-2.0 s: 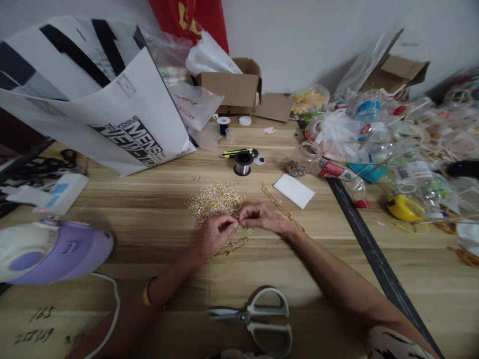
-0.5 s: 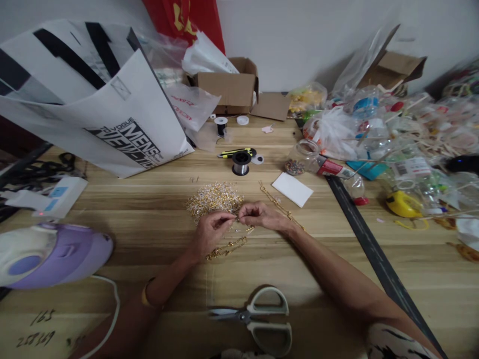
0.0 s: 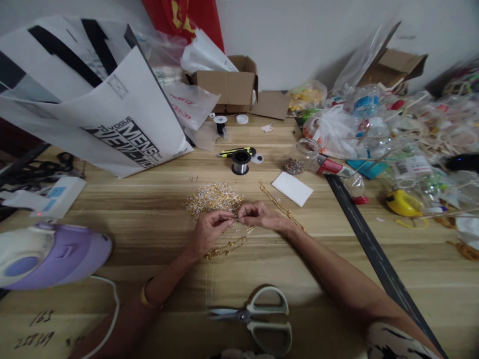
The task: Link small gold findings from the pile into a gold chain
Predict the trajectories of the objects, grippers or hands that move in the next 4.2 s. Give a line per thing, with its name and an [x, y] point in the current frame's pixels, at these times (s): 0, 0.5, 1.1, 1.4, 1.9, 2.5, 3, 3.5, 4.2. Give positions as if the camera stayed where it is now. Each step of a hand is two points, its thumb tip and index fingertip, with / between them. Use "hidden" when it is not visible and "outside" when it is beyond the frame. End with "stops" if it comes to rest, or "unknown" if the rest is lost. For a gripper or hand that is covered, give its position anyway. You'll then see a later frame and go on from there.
left hand: [234, 222]/[234, 216] [235, 223]/[236, 217] [235, 224]/[236, 219] [235, 226]/[236, 217] [237, 226]/[237, 224] stops

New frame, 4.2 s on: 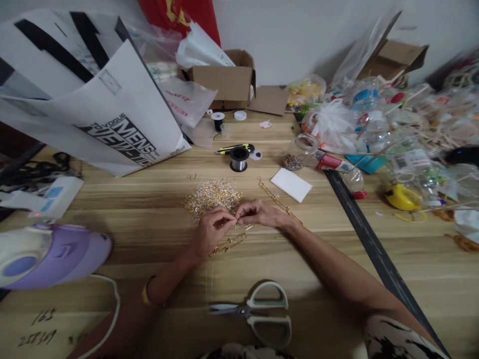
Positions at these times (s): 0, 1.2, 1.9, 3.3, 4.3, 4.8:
left hand: [237, 220]/[236, 224] [223, 220]/[222, 223] [216, 214]/[218, 218] [218, 220]/[218, 223] [217, 212]/[216, 216] [218, 212]/[216, 217]

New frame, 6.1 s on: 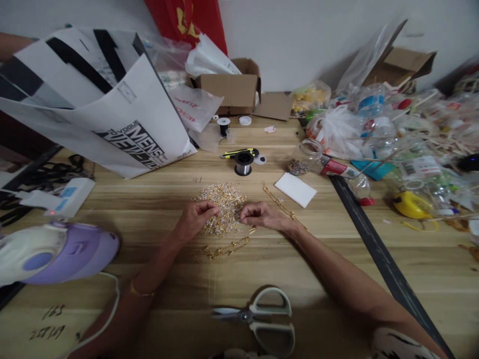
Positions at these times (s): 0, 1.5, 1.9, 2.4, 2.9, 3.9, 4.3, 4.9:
left hand: [221, 210]/[219, 215] [221, 212]/[221, 215] [196, 196]/[194, 198] [175, 188]/[175, 196] [174, 190]/[170, 193] [215, 216]/[212, 218] [217, 226]/[215, 232] [217, 219]/[219, 221]

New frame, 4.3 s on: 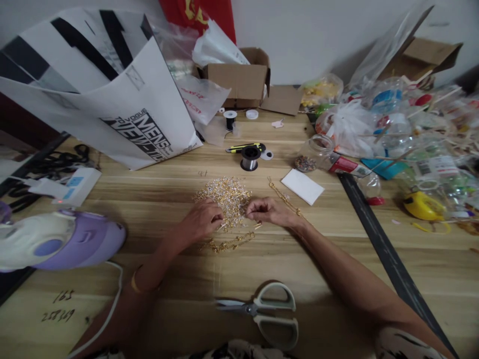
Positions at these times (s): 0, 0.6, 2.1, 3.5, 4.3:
left hand: [223, 220]/[220, 225] [223, 213]/[224, 215] [227, 210]/[227, 213] [226, 213]/[228, 209] [219, 212]/[221, 214]

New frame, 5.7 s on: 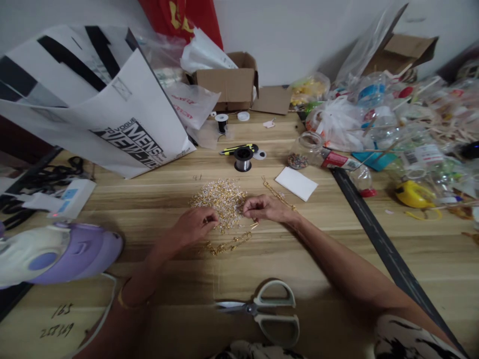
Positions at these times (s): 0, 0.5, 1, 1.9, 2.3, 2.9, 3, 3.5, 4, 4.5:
small gold finding: [218, 221] [232, 213] [232, 216] [240, 220] [240, 219] [240, 220] [240, 220] [239, 220] stops
left hand: [216, 222]/[216, 226] [231, 220]/[233, 214] [233, 219]/[229, 219] [236, 220]/[239, 224] [236, 222]/[241, 226] [238, 221]/[240, 226] [237, 221]/[240, 226] [236, 221]/[240, 225] stops

